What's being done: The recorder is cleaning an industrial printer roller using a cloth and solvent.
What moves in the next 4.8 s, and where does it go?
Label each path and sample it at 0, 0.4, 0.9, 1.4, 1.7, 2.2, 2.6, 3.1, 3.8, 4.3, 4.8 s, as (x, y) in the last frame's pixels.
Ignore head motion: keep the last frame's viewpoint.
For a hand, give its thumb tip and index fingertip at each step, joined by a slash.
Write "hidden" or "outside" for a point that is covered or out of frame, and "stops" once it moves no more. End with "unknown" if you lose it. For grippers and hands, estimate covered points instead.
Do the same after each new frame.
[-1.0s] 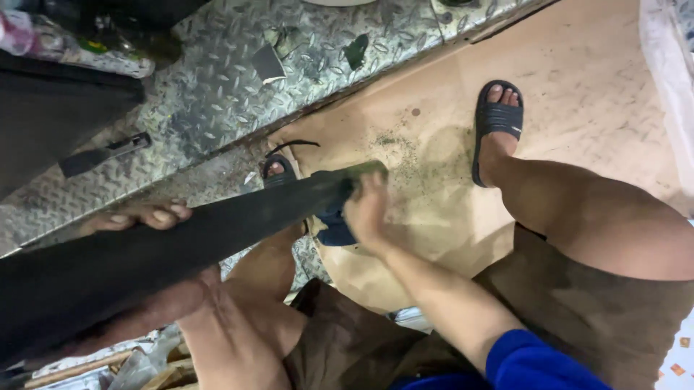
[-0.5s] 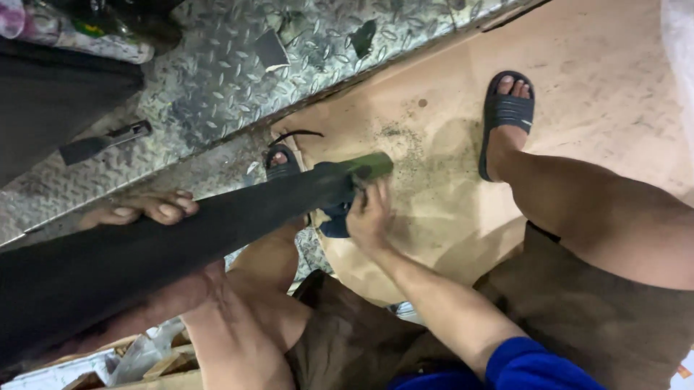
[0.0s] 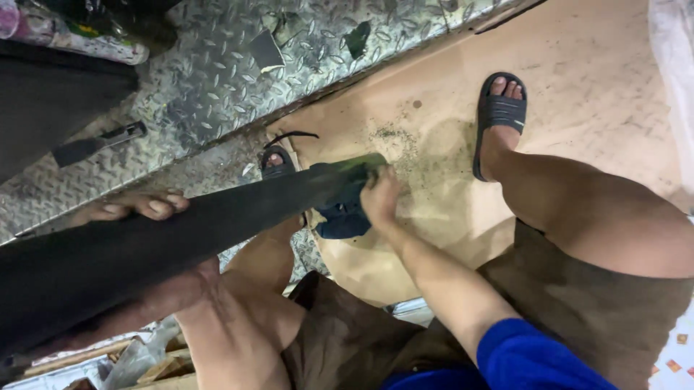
small dark scrubbing cloth: (371, 173) (370, 172) (351, 182) (342, 185) (356, 171) (357, 176) (353, 180) (361, 176) (354, 176) (368, 173) (357, 179)
right hand: (372, 177)/(371, 171) (370, 178)/(369, 169) (350, 185)/(350, 177) (341, 194)/(339, 184) (358, 178)/(361, 170) (355, 186)/(358, 176) (351, 191)/(354, 181) (362, 177)/(365, 172) (351, 190)/(353, 181) (365, 178)/(368, 170) (358, 180)/(357, 170)

